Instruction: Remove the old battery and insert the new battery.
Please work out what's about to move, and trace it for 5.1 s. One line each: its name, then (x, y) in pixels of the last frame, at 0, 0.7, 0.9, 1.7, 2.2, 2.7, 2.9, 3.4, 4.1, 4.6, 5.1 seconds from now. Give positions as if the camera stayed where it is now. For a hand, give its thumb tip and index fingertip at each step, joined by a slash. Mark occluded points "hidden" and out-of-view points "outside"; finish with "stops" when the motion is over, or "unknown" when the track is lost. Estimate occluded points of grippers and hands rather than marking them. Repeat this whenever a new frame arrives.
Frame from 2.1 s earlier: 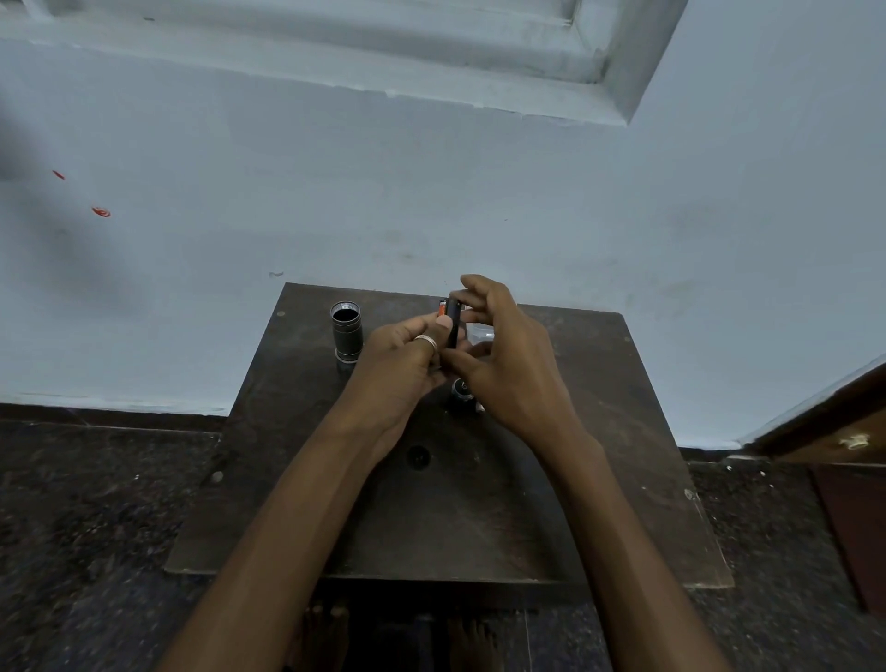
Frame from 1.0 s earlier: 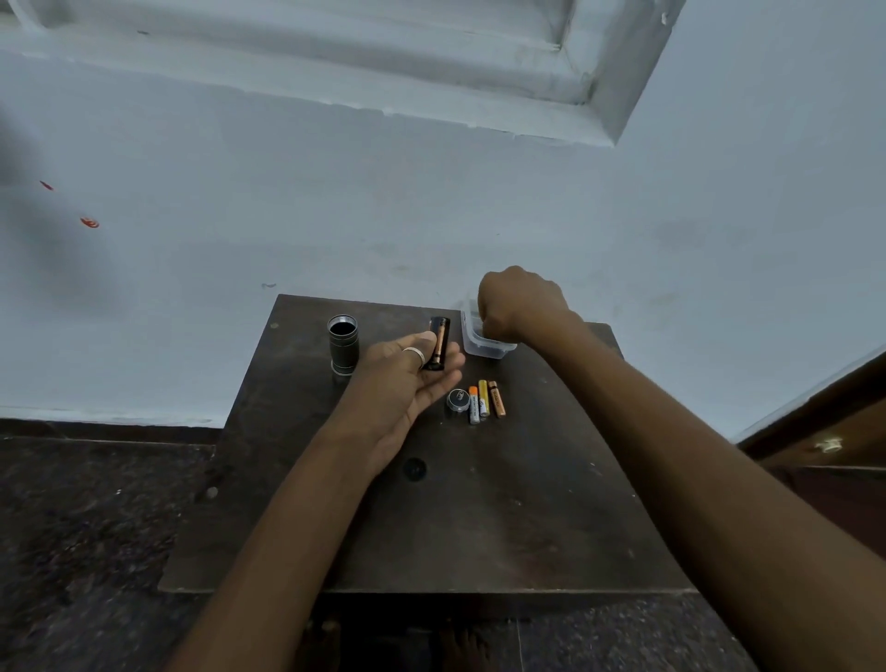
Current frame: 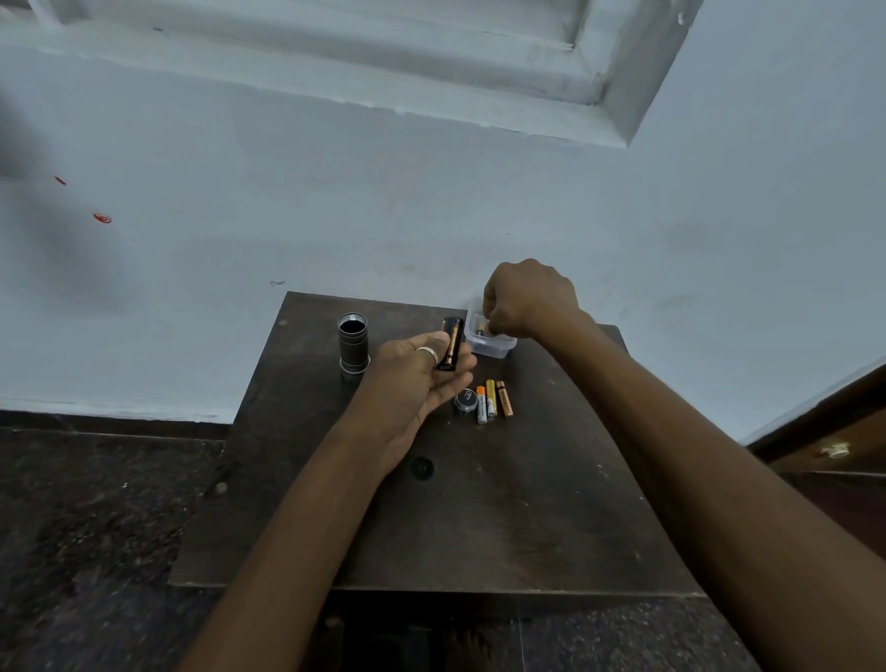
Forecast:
silver flashlight body: (353, 345) (353, 345) (353, 345) (353, 345) (353, 345) (353, 345) (353, 345) (353, 345) (353, 345) (353, 345) (376, 343)
black battery holder: (450, 344) (448, 344) (449, 345) (447, 344) (449, 343) (447, 340) (450, 340) (474, 343) (472, 344) (474, 337) (480, 331)
black and copper battery: (485, 328) hidden hidden (479, 313) (475, 322) (454, 341) (454, 339) hidden hidden hidden hidden
left hand: (443, 341)/(462, 341) (441, 341)/(459, 340) (442, 342)/(459, 341) (439, 341)/(458, 339) (442, 340)/(466, 340) (443, 339)/(471, 338) (442, 337)/(467, 336) (464, 342)/(486, 332) (441, 342)/(439, 324) (399, 331)/(322, 280) (384, 358)/(379, 338)
right hand: (501, 318)/(495, 311) (483, 320)/(475, 316) (469, 322)/(471, 322) (488, 303)/(483, 297) (489, 310)/(492, 308) (459, 354)/(457, 351) (453, 357)/(468, 303) (470, 360)/(486, 304) (463, 359)/(473, 332) (465, 354)/(477, 326) (493, 325)/(488, 323)

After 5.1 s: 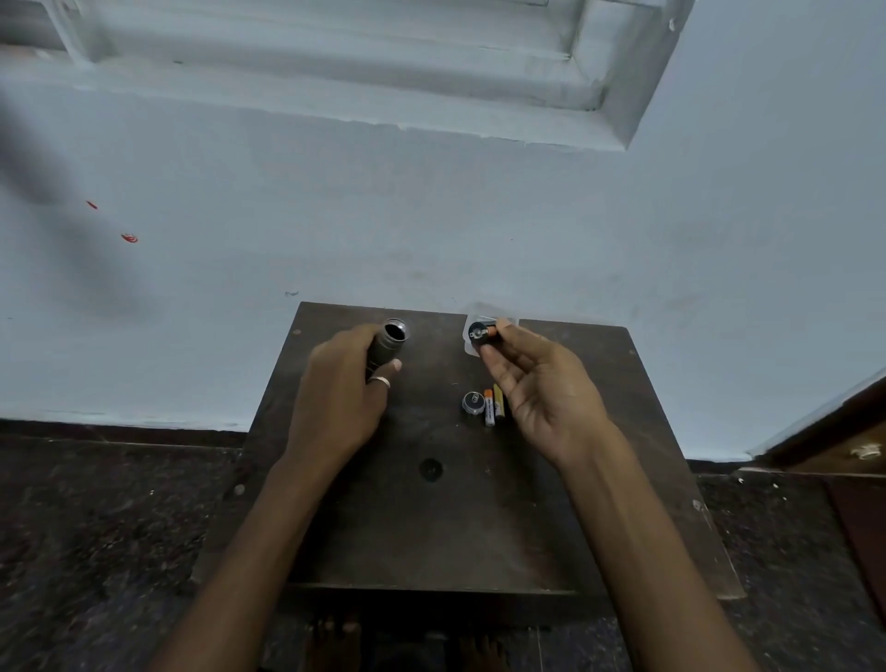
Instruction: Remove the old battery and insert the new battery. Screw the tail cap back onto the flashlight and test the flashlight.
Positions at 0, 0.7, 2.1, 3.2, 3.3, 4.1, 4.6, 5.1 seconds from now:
silver flashlight body: (385, 348) (427, 353) (414, 341) (424, 352) (424, 352) (425, 356) (432, 361) (432, 360)
flashlight tail cap: (472, 403) (472, 403) (502, 320) (464, 344) (463, 346) (463, 353) (471, 359) (473, 358)
left hand: (393, 363)/(388, 343) (427, 367)/(436, 327) (423, 354)/(422, 319) (420, 369)/(433, 329) (420, 368)/(433, 329) (418, 370)/(433, 334) (424, 374)/(444, 338) (427, 372)/(444, 336)
right hand: (497, 327)/(493, 326) (487, 330)/(495, 327) (494, 338)/(499, 307) (466, 361)/(464, 326) (466, 362)/(463, 328) (464, 353)/(465, 348) (481, 321)/(481, 392) (483, 324)/(482, 359)

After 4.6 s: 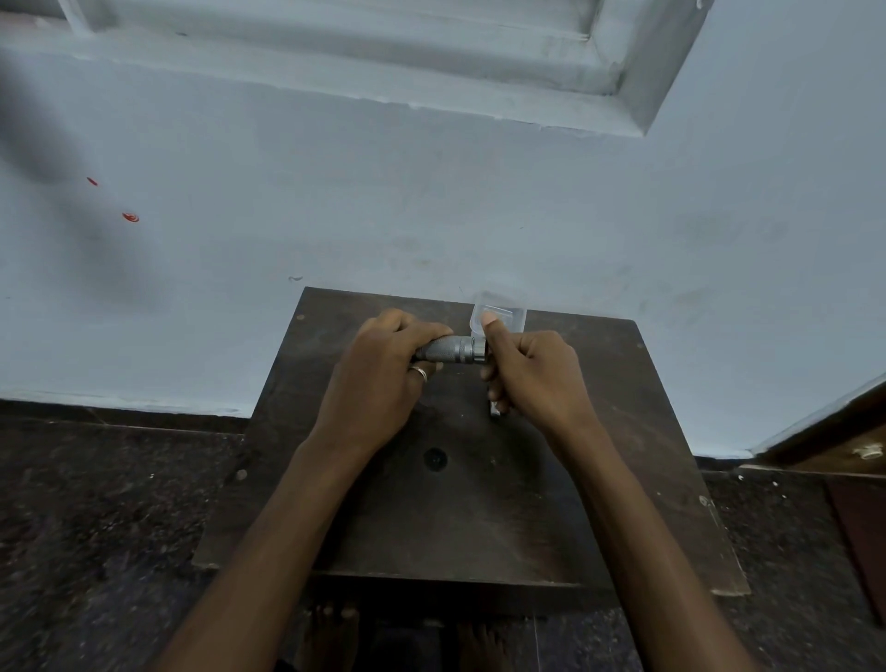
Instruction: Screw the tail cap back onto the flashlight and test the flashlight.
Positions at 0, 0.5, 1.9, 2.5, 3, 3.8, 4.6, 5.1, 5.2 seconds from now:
right hand: (490, 311)/(487, 383) (491, 314)/(489, 350) (478, 323)/(479, 382) (477, 321)/(475, 380) (472, 322)/(479, 375) (467, 345)/(470, 340) (465, 351)/(468, 352) (462, 352)/(467, 340) (462, 359)/(466, 340)

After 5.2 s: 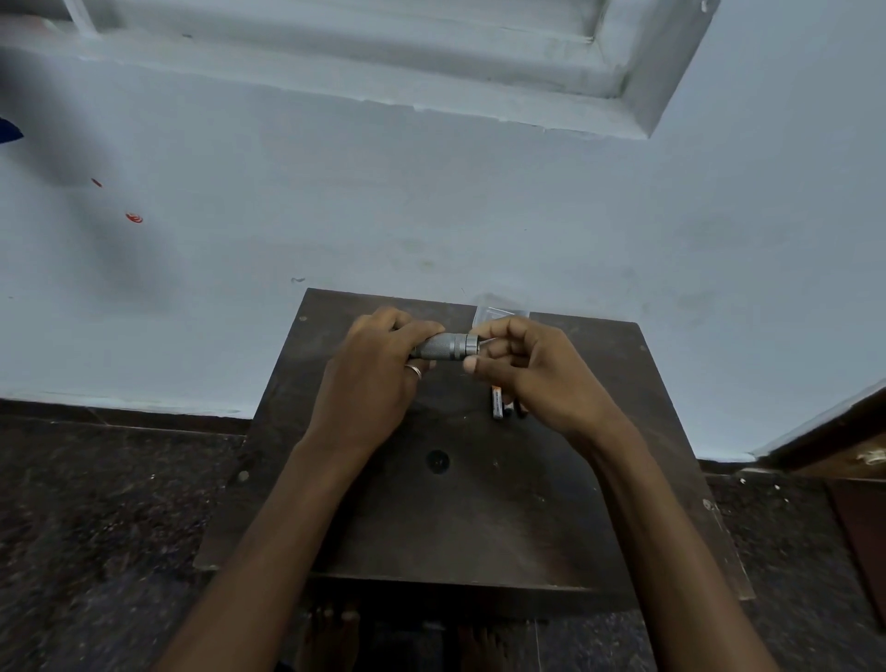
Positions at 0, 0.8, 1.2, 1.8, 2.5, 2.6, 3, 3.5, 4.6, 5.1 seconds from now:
silver flashlight body: (435, 346) (436, 346) (440, 348) (437, 338) (459, 327) (461, 329) (482, 316) (508, 309) (542, 298) (530, 302)
flashlight tail cap: (472, 345) (472, 344) (473, 349) (482, 327) (512, 315) (512, 319) (536, 305) (563, 298) (600, 282) (586, 287)
left hand: (425, 359)/(441, 324) (425, 359)/(441, 323) (432, 361)/(446, 323) (448, 354)/(442, 302) (431, 311)/(436, 333) (436, 314)/(439, 332) (388, 276)/(406, 304) (313, 258)/(380, 289) (302, 251)/(384, 282) (299, 252)/(384, 280)
right hand: (466, 362)/(470, 342) (464, 358)/(469, 347) (472, 325)/(479, 378) (469, 323)/(467, 328) (498, 301)/(501, 315) (488, 301)/(498, 318) (508, 294)/(526, 304) (537, 285)/(553, 291) (581, 272)/(597, 280) (567, 276)/(577, 288)

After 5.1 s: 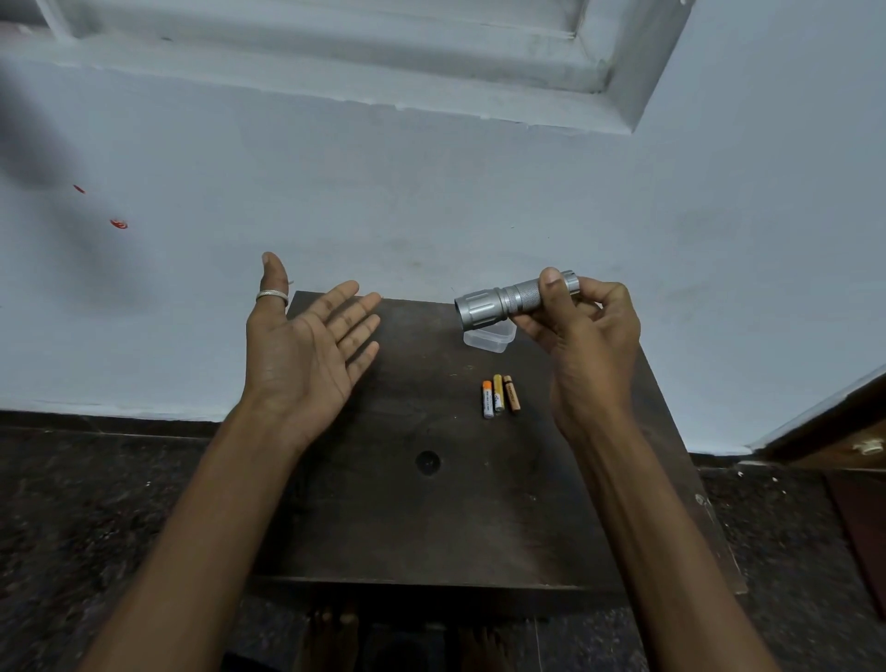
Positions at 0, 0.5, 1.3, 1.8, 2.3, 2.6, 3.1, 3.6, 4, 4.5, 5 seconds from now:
silver flashlight body: (515, 299) (509, 303) (504, 304) (517, 272) (497, 306) (497, 311) (506, 298) (513, 300) (503, 305) (474, 320) (415, 315)
flashlight tail cap: (570, 283) (565, 282) (559, 287) (565, 289) (543, 280) (536, 277) (562, 277) (569, 287) (556, 290) (509, 284) (419, 287)
left hand: (280, 254)/(370, 281) (277, 254)/(368, 282) (282, 254)/(364, 283) (282, 258)/(361, 284) (279, 256)/(362, 284) (279, 256)/(362, 284) (283, 257)/(364, 284) (281, 256)/(363, 284) (281, 257)/(363, 284) (455, 353)/(463, 323) (394, 364)/(413, 334)
right hand: (551, 273)/(562, 284) (543, 274)/(558, 279) (538, 277)/(546, 275) (523, 285)/(556, 283) (511, 288)/(556, 266) (510, 283)/(551, 261) (541, 269)/(559, 274) (549, 273)/(565, 287) (536, 277)/(546, 293) (489, 285)/(522, 276) (396, 340)/(405, 331)

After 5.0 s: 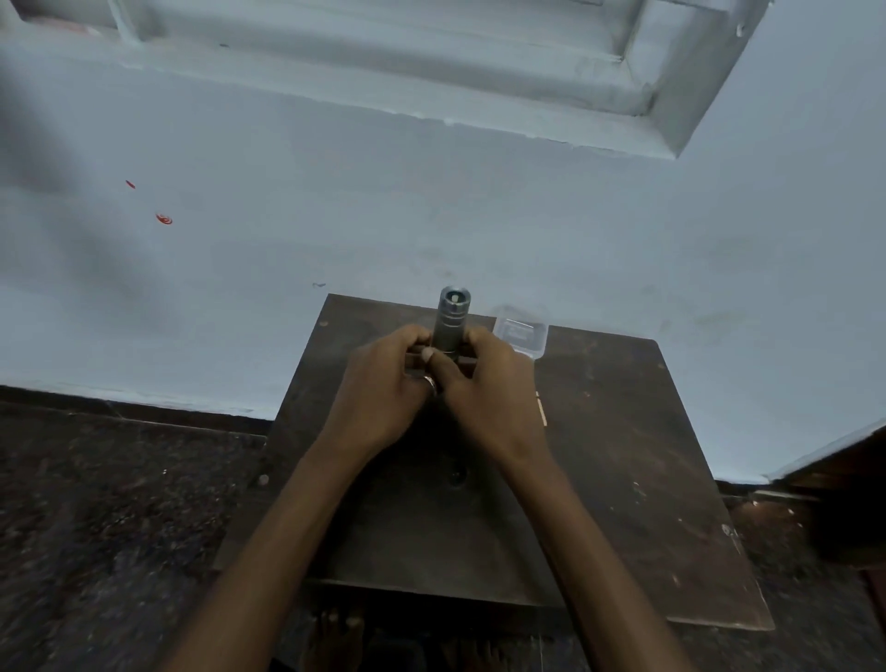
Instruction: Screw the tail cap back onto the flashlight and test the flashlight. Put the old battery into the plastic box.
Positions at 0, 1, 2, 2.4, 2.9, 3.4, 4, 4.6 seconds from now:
silver flashlight body: (450, 326) (351, 275) stops
flashlight tail cap: (455, 298) (349, 248) stops
white battery with orange tip: (513, 411) (513, 411) (507, 356) (527, 330) (519, 336) hidden hidden hidden
pair of yellow and copper batteries: (540, 409) (540, 409) (524, 398) (525, 401) (527, 394) (515, 327) (514, 335) (517, 338)
left hand: (425, 372)/(446, 343) (356, 342)/(333, 318) (495, 355)/(490, 356) (503, 316)/(500, 299) (504, 315)/(509, 288) (485, 325)/(488, 316) stops
right hand: (430, 349)/(438, 340) (397, 327)/(407, 328) (511, 404)/(531, 398) (517, 410)/(530, 396) (524, 394)/(535, 387) (523, 325)/(514, 329) (521, 334)/(510, 326) (531, 330)/(521, 337)

